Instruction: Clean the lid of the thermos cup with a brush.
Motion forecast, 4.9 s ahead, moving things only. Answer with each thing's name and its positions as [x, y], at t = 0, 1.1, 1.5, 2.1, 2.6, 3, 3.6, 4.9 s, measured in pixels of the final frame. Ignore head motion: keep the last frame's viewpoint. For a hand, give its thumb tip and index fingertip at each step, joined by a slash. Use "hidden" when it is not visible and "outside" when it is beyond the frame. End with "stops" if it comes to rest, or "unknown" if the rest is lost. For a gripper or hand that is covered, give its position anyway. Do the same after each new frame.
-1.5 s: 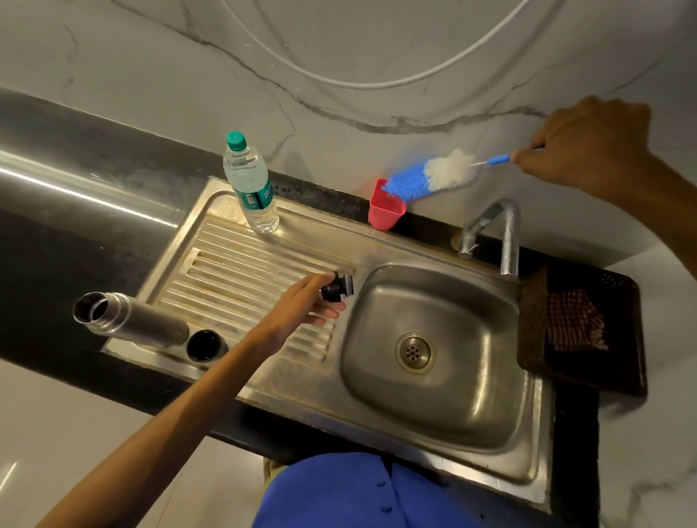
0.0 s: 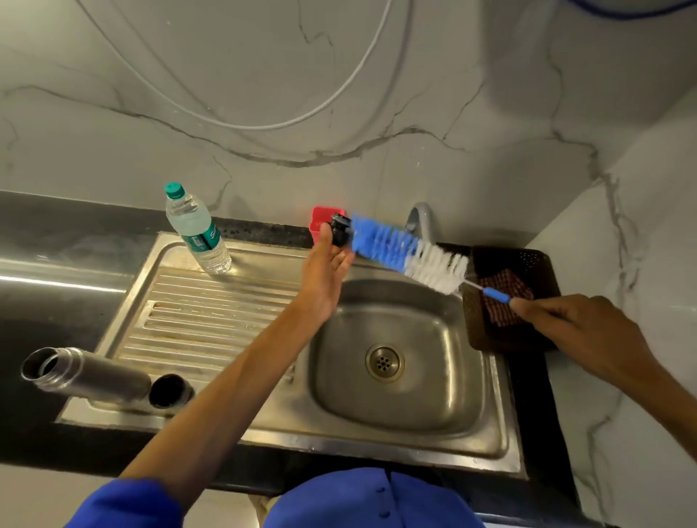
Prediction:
blue and white bottle brush: [433, 267] [436, 299] [438, 287] [418, 305] [393, 325] [413, 294] [388, 286] [388, 300]
black thermos stopper: [340, 230] [370, 270] [357, 256] [366, 264] [369, 304] [387, 310] [363, 302] [356, 280]
left hand: [332, 229]/[349, 233] [370, 270]/[362, 267] [358, 249]/[358, 261] [374, 271]/[359, 269] [363, 325]/[375, 295] [398, 322]/[377, 298] [379, 318]/[356, 290] [361, 293]/[359, 291]
right hand: [518, 294]/[514, 319] [515, 352]/[518, 353] [524, 354]/[517, 338] [498, 364]/[488, 347] [466, 377]/[459, 361] [477, 363]/[471, 346] [461, 363]/[456, 343] [443, 372]/[441, 358]

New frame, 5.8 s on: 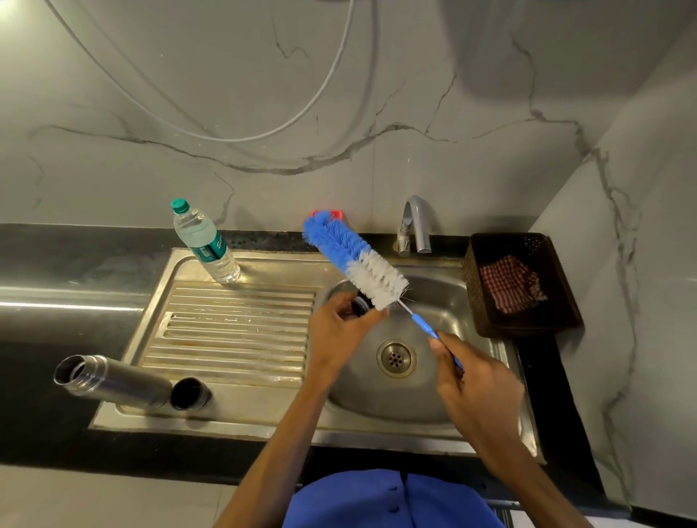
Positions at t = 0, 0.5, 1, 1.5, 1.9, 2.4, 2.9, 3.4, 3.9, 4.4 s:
blue and white bottle brush: [376, 279] [387, 280] [376, 286] [380, 274] [373, 275] [367, 278] [386, 261] [388, 277] [380, 288] [378, 273]
black thermos stopper: [358, 305] [349, 286] [344, 298] [348, 279] [343, 285] [327, 279] [355, 270] [350, 274] [336, 278] [347, 294]
left hand: [388, 309]/[370, 297] [372, 297]/[355, 278] [352, 280]/[344, 275] [350, 282]/[352, 274] [346, 268]/[354, 264] [329, 260]/[338, 260] [354, 269]/[362, 268] [373, 282]/[348, 263] [356, 290]/[335, 270] [364, 310]/[358, 297]
right hand: [441, 345]/[435, 334] [447, 353]/[440, 344] [430, 360]/[425, 348] [433, 350]/[423, 341] [421, 348]/[415, 341] [423, 346]/[417, 337] [425, 333]/[419, 331] [428, 345]/[420, 338] [443, 343]/[436, 341] [430, 331]/[423, 329]

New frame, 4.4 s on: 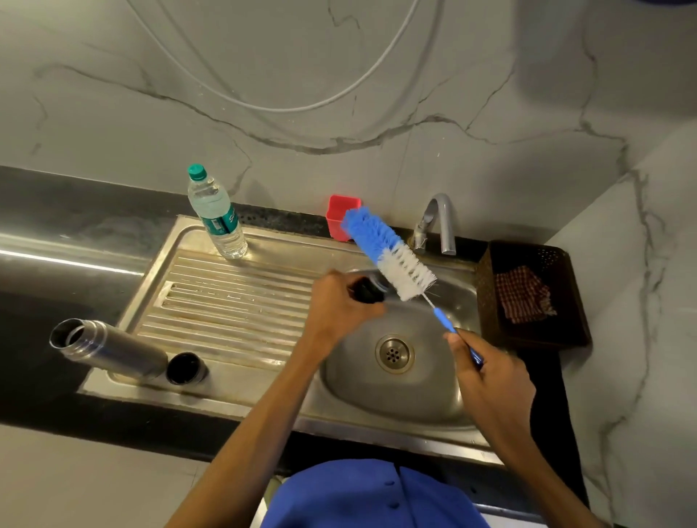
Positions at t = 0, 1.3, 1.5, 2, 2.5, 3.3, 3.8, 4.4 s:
blue and white bottle brush: [405, 271] [414, 205] [428, 229] [444, 239] [433, 234] [405, 280] [360, 236] [316, 240]
black thermos stopper: [368, 288] [341, 234] [378, 230] [376, 237] [429, 273] [366, 283] [289, 305] [226, 392]
left hand: [384, 307]/[379, 293] [354, 237]/[335, 238] [389, 239]/[371, 232] [393, 250]/[379, 246] [431, 293]/[423, 264] [378, 295]/[361, 279] [302, 320]/[279, 303] [235, 402]/[215, 384]
right hand: [454, 338]/[446, 334] [492, 230]/[491, 240] [499, 269]/[494, 266] [517, 293]/[513, 289] [496, 291]/[490, 292] [459, 320]/[457, 323] [422, 270]/[424, 270] [376, 261]/[386, 260]

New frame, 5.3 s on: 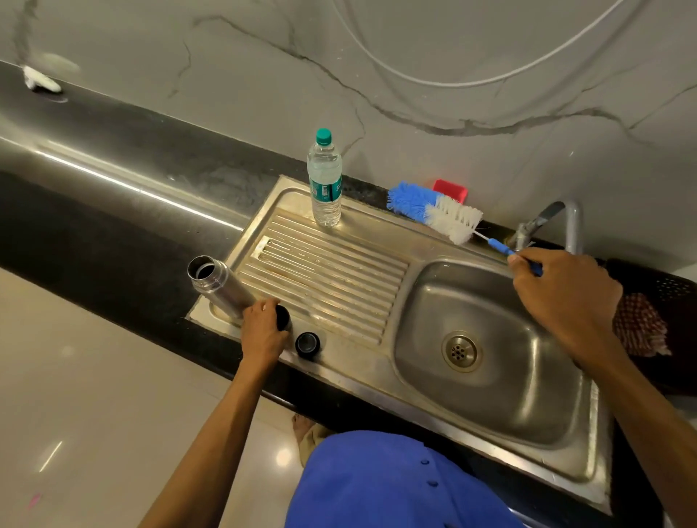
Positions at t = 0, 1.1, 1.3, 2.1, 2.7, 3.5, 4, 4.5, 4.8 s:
blue and white bottle brush: [452, 219] [483, 181] [499, 172] [614, 234] [552, 290] [575, 301] [581, 304] [575, 309] [590, 308]
steel thermos cup lid with black lining: [280, 318] [380, 264] [385, 262] [467, 232] [458, 256] [455, 281] [443, 279] [458, 276] [440, 274]
left hand: [286, 335]/[278, 305] [392, 279]/[378, 250] [395, 279]/[385, 247] [485, 258]/[475, 216] [471, 289]/[470, 250] [464, 308]/[471, 268] [459, 309]/[456, 267] [472, 307]/[472, 267] [453, 305]/[453, 265]
right hand: [520, 254]/[518, 255] [543, 170]/[556, 176] [582, 161]/[582, 171] outside [646, 330]/[658, 347] outside outside outside outside

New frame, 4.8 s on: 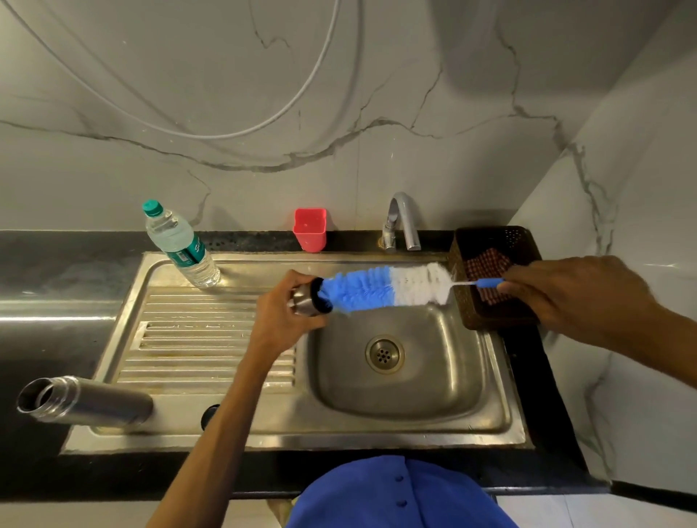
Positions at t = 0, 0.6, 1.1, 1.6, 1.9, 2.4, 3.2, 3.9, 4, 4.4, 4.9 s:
blue and white bottle brush: [420, 285] [414, 298] [417, 304] [416, 301] [422, 285] [369, 281] [333, 198] [320, 195] [332, 191] [392, 214] [424, 257]
steel thermos cup lid with black lining: [309, 298] [332, 302] [332, 312] [328, 322] [322, 312] [297, 288] [275, 275] [271, 279] [274, 277] [303, 248] [326, 242]
left hand: [329, 323]/[314, 287] [352, 326]/[345, 280] [349, 333]/[334, 296] [339, 322]/[325, 336] [332, 318]/[324, 308] [301, 289]/[302, 288] [291, 281]/[270, 267] [286, 282]/[265, 273] [286, 279]/[268, 274] [308, 247]/[301, 257] [338, 255]/[320, 246]
right hand: [512, 286]/[511, 284] [499, 296]/[505, 301] [509, 303]/[510, 302] [507, 306]/[515, 302] [509, 302]/[513, 300] [435, 318]/[435, 321] [375, 193]/[379, 183] [365, 187]/[373, 186] [377, 183]/[388, 185] [453, 221]/[463, 232] [494, 270]/[503, 281]

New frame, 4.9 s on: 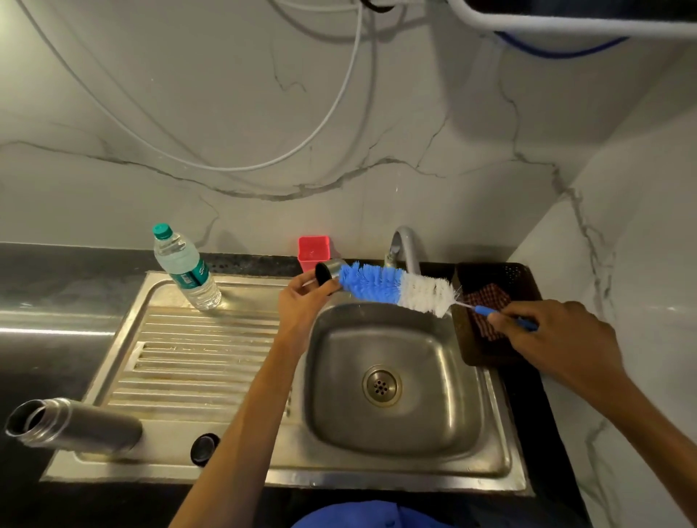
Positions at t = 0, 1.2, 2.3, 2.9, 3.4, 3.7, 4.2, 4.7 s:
blue and white bottle brush: [426, 294] [408, 294] [401, 303] [385, 304] [385, 314] [386, 304] [379, 302] [376, 308]
steel thermos cup lid with black lining: [330, 273] [338, 294] [319, 300] [315, 306] [312, 310] [316, 301] [347, 317] [338, 319]
left hand: [341, 286]/[323, 276] [354, 299]/[331, 280] [334, 306]/[318, 291] [329, 323]/[309, 293] [332, 318]/[312, 301] [336, 319]/[318, 291] [357, 339]/[344, 313] [351, 335]/[332, 311]
right hand: [495, 311]/[503, 322] [477, 332]/[484, 344] [470, 337]/[478, 351] [453, 334]/[465, 346] [450, 349]/[459, 360] [453, 342]/[460, 351] [440, 339]/[445, 346] [442, 341]/[449, 348]

